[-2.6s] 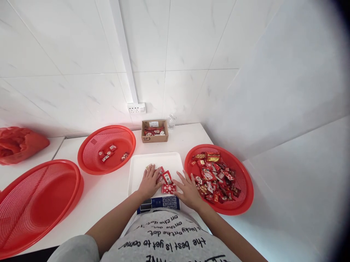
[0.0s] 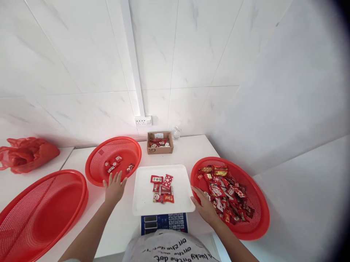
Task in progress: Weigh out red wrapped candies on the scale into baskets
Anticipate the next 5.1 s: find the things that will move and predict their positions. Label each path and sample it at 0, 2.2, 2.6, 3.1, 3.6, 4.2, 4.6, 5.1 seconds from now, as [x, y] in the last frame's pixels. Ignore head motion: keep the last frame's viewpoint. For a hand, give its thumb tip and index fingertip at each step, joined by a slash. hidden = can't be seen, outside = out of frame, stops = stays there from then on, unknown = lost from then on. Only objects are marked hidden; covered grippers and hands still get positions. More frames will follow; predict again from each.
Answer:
red plastic basket with label: [113, 161] [15, 227] stops
red plastic basket: [38, 215] [83, 222] [84, 219] [102, 173] [115, 158] stops
handful of red wrapped candies: [162, 191] [162, 191] [162, 191] [162, 191] [162, 190] [161, 185] [158, 180] [145, 175]
left hand: [125, 178]/[122, 172] [124, 196]/[115, 187] [129, 186]/[119, 176] [123, 186]/[130, 170] [163, 205]/[162, 182] [163, 191]/[164, 179] [159, 183]/[161, 178] [148, 171]/[145, 170]

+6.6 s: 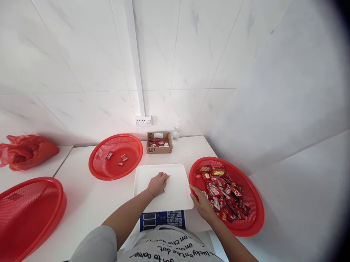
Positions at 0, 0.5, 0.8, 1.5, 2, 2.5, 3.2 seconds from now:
red plastic basket with label: [25, 217] [25, 217] [25, 217] [25, 217] [13, 233] [92, 224] [100, 219]
red plastic basket: [115, 156] [115, 156] [115, 156] [92, 160] [86, 157] [86, 157] [68, 166]
red polka-dot candy packet: [165, 178] [121, 145] hidden hidden hidden hidden hidden
left hand: [166, 179]/[167, 179] [125, 145]/[121, 141] [123, 157]/[120, 156] [97, 179]/[89, 176] [83, 199]/[66, 196] [118, 179]/[109, 170] [87, 181]/[81, 181]

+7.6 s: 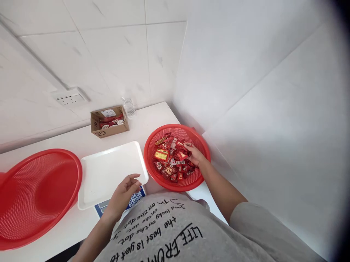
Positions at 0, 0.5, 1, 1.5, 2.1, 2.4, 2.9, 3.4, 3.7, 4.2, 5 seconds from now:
red and orange snack packet: [161, 154] [161, 154] [159, 155] [167, 150] [98, 193] [103, 191] [102, 180] [105, 175] [108, 175] stops
small red candy packet: hidden hidden hidden hidden hidden hidden hidden hidden hidden [169, 163] [149, 157]
left hand: [140, 181]/[141, 176] [139, 179]/[139, 175] [135, 187]/[136, 182] [125, 197]/[127, 189] [85, 195]/[99, 186] [93, 199]/[104, 191] [94, 187]/[103, 183] [97, 185]/[104, 176] [96, 183]/[97, 172] unknown
right hand: [185, 145]/[185, 145] [179, 148]/[181, 147] [161, 160]/[159, 150] [167, 149]/[164, 145] [95, 202]/[101, 195] [98, 200]/[104, 198] [129, 176]/[131, 173] [167, 163]/[167, 157] [170, 166]/[169, 156] [171, 164]/[169, 162] [148, 156]/[151, 152]

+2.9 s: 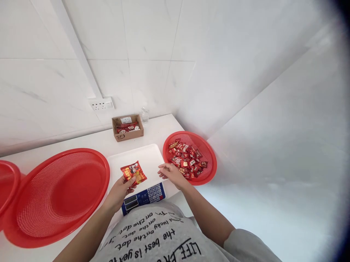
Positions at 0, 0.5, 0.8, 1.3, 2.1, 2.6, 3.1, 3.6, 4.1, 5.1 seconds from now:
red and orange snack packet: [133, 173] [134, 170] [135, 171] [135, 173] [135, 173] [135, 173] [135, 173] [133, 171] [132, 164] [134, 165]
small red candy packet: hidden hidden hidden [182, 164] [170, 155] [152, 166] [153, 168] [147, 172] [145, 164] [145, 165]
left hand: [136, 175]/[136, 175] [138, 174]/[136, 170] [135, 173]/[130, 166] unknown
right hand: [160, 169]/[159, 168] [182, 163]/[181, 158] [184, 166]/[182, 158] [184, 165]/[182, 164] [171, 154]/[171, 152] [151, 164]/[150, 162] [153, 165]/[152, 162] [163, 161]/[162, 155] [176, 173]/[176, 163] [178, 171]/[182, 161]

